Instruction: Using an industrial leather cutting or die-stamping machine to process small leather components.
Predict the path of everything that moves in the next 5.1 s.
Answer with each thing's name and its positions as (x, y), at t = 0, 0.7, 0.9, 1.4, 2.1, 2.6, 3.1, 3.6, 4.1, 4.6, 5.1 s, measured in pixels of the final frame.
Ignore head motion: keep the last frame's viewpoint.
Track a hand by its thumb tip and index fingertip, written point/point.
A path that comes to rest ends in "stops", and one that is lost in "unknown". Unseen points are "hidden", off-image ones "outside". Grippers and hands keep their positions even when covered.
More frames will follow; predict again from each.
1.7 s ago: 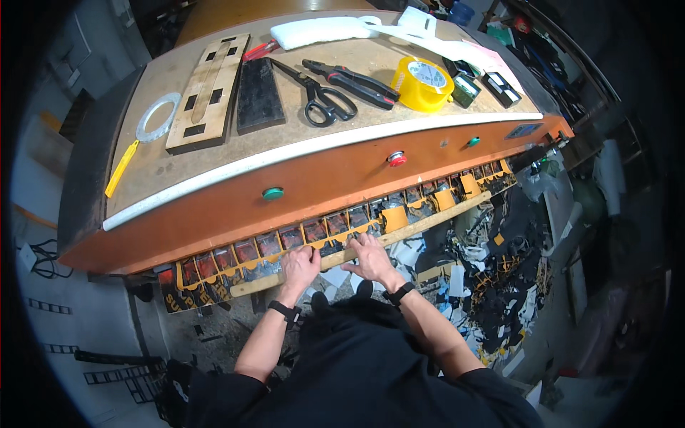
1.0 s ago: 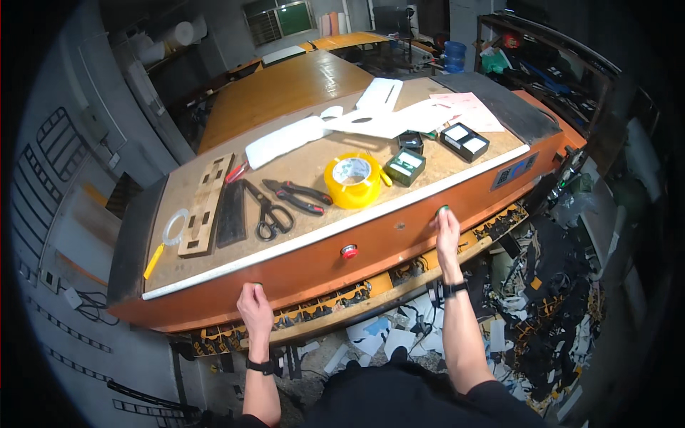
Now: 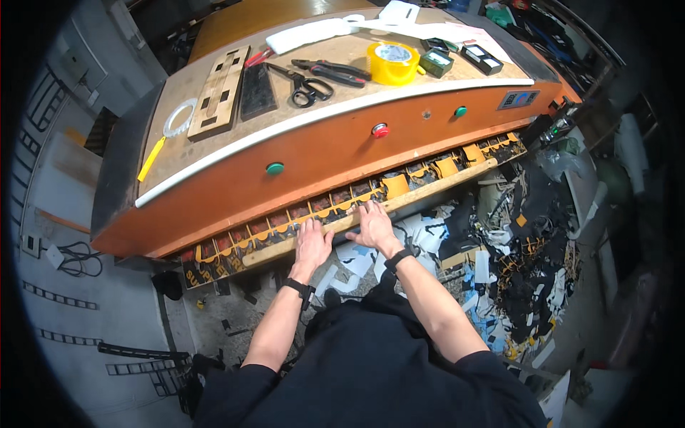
square wooden cutting die: hidden (350, 193) (354, 208) (335, 229) (321, 236) (324, 237) (318, 233) (321, 234) (331, 224) (337, 231) (337, 231)
sliding cutting board with wooden handle rail: (359, 210) (368, 234) (369, 247) (378, 267) stops
large yellow leather sheet: (348, 202) (359, 186) (356, 194) (361, 202) stops
small cut yellow leather piece: hidden hidden hidden hidden (352, 222) (356, 227) (424, 240) stops
left hand: (331, 231)/(318, 226) (320, 206)/(314, 191) (321, 220)/(313, 203) (304, 232)/(293, 217) (311, 236)/(293, 215) (314, 236)/(297, 216) (306, 232)/(289, 212) (324, 267)/(292, 229) (333, 254)/(303, 217) (338, 261)/(310, 224) (338, 261)/(309, 224)
right hand: (347, 236)/(357, 208) (370, 195)/(377, 190) (372, 204)/(376, 203) (358, 230)/(360, 228) (352, 230)/(373, 219) (353, 230)/(365, 219) (428, 241)/(421, 227) (349, 260)/(345, 216) (353, 248)/(351, 211) (360, 255)/(358, 218) (359, 254)/(357, 218)

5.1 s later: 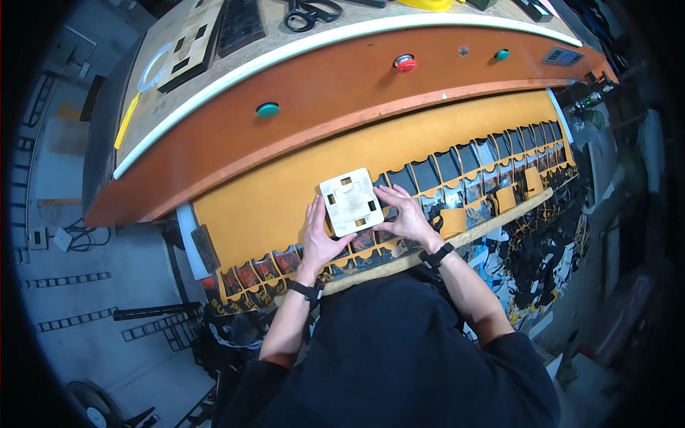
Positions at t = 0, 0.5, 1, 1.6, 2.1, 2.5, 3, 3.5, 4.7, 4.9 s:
square wooden cutting die: (352, 202) (348, 202) (348, 204) (330, 170) hidden hidden hidden hidden (351, 182) (308, 208)
sliding cutting board with wooden handle rail: (399, 239) (399, 239) (399, 239) (363, 196) (372, 173) (406, 172) (389, 171) (371, 175) (388, 241) (388, 241)
large yellow leather sheet: (380, 167) (380, 167) (380, 167) (360, 172) (359, 165) (369, 163) (369, 163) (356, 164) (374, 166) (374, 166)
left hand: (352, 235)/(321, 195) (349, 235)/(319, 197) (351, 236)/(317, 198) (326, 238)/(316, 227) (316, 223)/(303, 209) (298, 156)/(297, 153) (311, 225)/(293, 214) (313, 227)/(297, 209) (307, 211)/(296, 189) (280, 207)/(271, 189)
right hand: (376, 230)/(375, 189) (372, 231)/(372, 189) (373, 235)/(375, 190) (352, 240)/(356, 212) (365, 201)/(376, 161) (495, 98)/(500, 86) (358, 211)/(357, 188) (349, 202)/(363, 181) (373, 192)/(375, 193) (331, 211)/(339, 209)

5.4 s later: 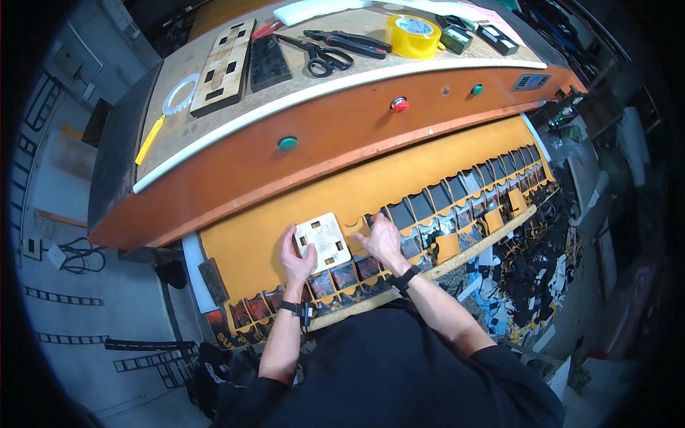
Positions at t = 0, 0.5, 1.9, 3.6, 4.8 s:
square wooden cutting die: (322, 243) (324, 241) (337, 243) (334, 243) hidden
sliding cutting board with wooden handle rail: (395, 267) (395, 267) (395, 267) (395, 267) (371, 214)
large yellow leather sheet: (377, 199) (377, 199) (377, 199) (377, 199) (362, 202)
small cut yellow leather piece: (352, 232) (357, 234) (363, 288) stops
left hand: (310, 245)/(292, 226) (312, 243)/(292, 225) (340, 273)/(310, 238) (338, 272)/(307, 239) (310, 256)/(302, 255)
right hand: (355, 233)/(373, 222) (353, 240)/(369, 225) (361, 266)/(359, 230) (358, 268)/(356, 230) (371, 244)/(371, 223)

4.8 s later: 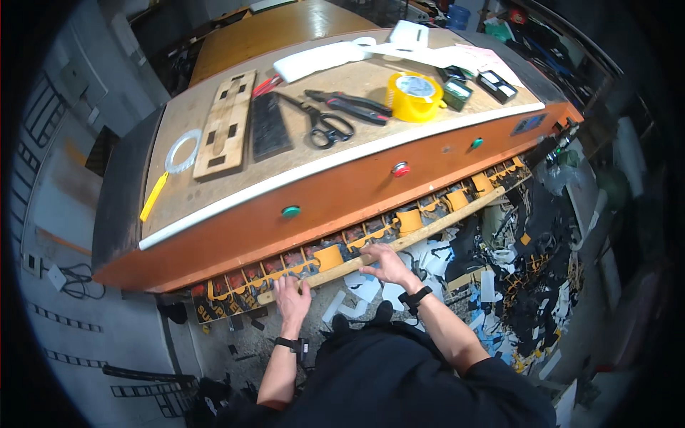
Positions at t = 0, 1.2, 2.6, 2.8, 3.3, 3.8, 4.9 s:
square wooden cutting die: hidden hidden (337, 261) (334, 253) (296, 276) stops
sliding cutting board with wooden handle rail: (362, 244) (368, 245) (379, 300) stops
small cut yellow leather piece: hidden hidden hidden (305, 268) (314, 269) (324, 270) (342, 284)
left hand: (304, 283)/(296, 281) (285, 284)/(279, 284) (307, 280)/(295, 257) (298, 279)/(288, 259) (287, 274)/(270, 257) (282, 274)/(268, 258) (281, 272)/(267, 256)
right hand: (360, 271)/(361, 251) (357, 278)/(359, 250) (355, 264)/(360, 262) (352, 259)/(356, 257) (314, 276)/(325, 273) (324, 274)/(343, 261) (345, 284)/(350, 273)

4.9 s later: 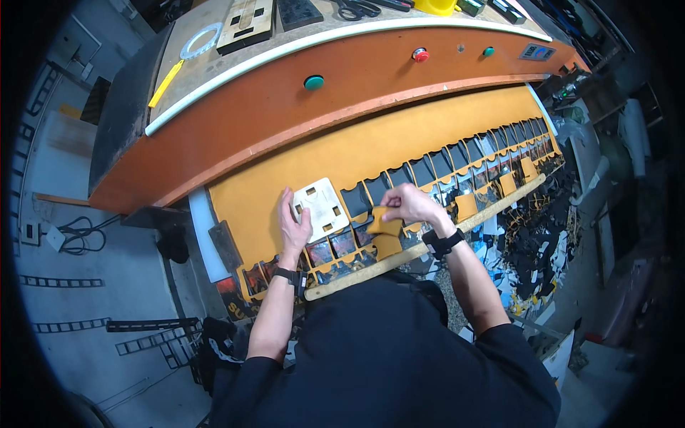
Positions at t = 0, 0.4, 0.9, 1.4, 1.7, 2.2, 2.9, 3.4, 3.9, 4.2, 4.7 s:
square wooden cutting die: (319, 210) (322, 213) (331, 212) (333, 213) (332, 214) (337, 215) (321, 170) stops
sliding cutting board with wooden handle rail: (405, 234) (405, 234) (405, 234) (405, 234) (405, 234) (405, 234) (398, 228) (389, 181) (401, 163) (401, 163) (403, 172)
large yellow leather sheet: (383, 166) (383, 166) (383, 166) (383, 166) (383, 166) (383, 166) (383, 190) (382, 160) (391, 160) stops
small cut yellow leather piece: (383, 221) (391, 247) stops
left hand: (305, 208)/(289, 191) (325, 243)/(292, 209) (335, 242)/(304, 206) (338, 243)/(305, 208) (337, 243)/(304, 208) (340, 244)/(308, 208) (330, 260)/(321, 252) (321, 230)/(308, 230) (336, 178)/(336, 179) (332, 168)/(329, 170) (320, 217)/(314, 217)
right hand: (382, 220)/(385, 208) (350, 233)/(347, 202) (357, 236)/(354, 200) (358, 237)/(356, 201) (361, 238)/(357, 201) (365, 239)/(360, 203) (387, 238)/(395, 214) (372, 208)/(385, 192) (505, 96)/(491, 92) (497, 106)/(481, 108) (389, 193)/(399, 180)

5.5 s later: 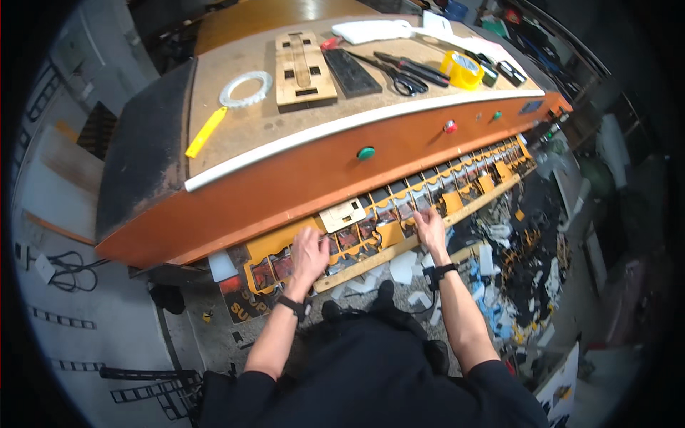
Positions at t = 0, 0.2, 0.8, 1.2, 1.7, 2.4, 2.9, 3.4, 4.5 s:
square wooden cutting die: (342, 214) (342, 214) (379, 229) (331, 264) (330, 263) (330, 265) (323, 261) (329, 266) (341, 266)
sliding cutting board with wooden handle rail: (401, 226) (395, 223) (423, 268) stops
large yellow leather sheet: (387, 201) (380, 191) (400, 210) stops
small cut yellow leather piece: hidden hidden (354, 249) (354, 249) (356, 250) (358, 255) (405, 265) (423, 271) (423, 271)
left hand: (325, 239)/(321, 237) (311, 216)/(308, 211) (332, 263)/(325, 246) (319, 269)/(299, 251) (323, 271)/(301, 252) (322, 273)/(301, 253) (317, 270)/(293, 249) (333, 294)/(302, 259) (347, 297)/(313, 262)
right hand: (414, 213)/(421, 213) (376, 202)/(382, 197) (387, 242)/(388, 242) (352, 262)/(358, 262) (357, 258)/(376, 231) (356, 258)/(363, 248) (404, 266)/(406, 256) (357, 288)/(350, 252) (369, 288)/(363, 254)

